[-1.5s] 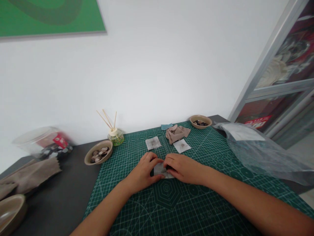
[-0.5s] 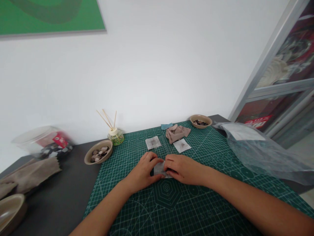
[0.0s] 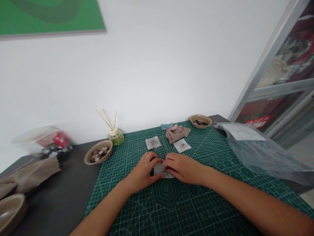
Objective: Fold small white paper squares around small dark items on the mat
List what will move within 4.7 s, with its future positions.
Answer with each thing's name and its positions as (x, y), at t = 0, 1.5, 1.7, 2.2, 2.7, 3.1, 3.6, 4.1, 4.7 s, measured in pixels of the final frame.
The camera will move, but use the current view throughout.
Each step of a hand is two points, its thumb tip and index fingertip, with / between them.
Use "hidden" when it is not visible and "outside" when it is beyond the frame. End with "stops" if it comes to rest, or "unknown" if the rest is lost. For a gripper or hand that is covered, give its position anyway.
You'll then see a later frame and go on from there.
right hand: (169, 171)/(166, 171) (169, 171)/(165, 173) (169, 171)/(166, 171) (168, 168)/(165, 168) (170, 171)/(165, 171) (168, 166)/(164, 166) (169, 161)/(164, 162) (169, 163)/(165, 163) (169, 165)/(164, 166)

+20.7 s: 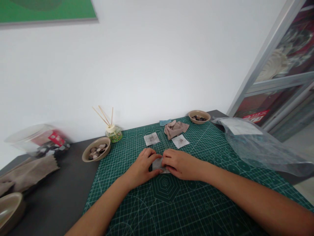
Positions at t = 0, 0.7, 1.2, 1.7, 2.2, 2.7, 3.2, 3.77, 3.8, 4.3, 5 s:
right hand: (168, 168)/(164, 169) (167, 165)/(163, 166) (168, 165)/(163, 166) (168, 164)/(163, 163) (167, 162)/(162, 161) (168, 161)/(164, 160) (168, 161)/(164, 161) (167, 163)/(166, 162) stops

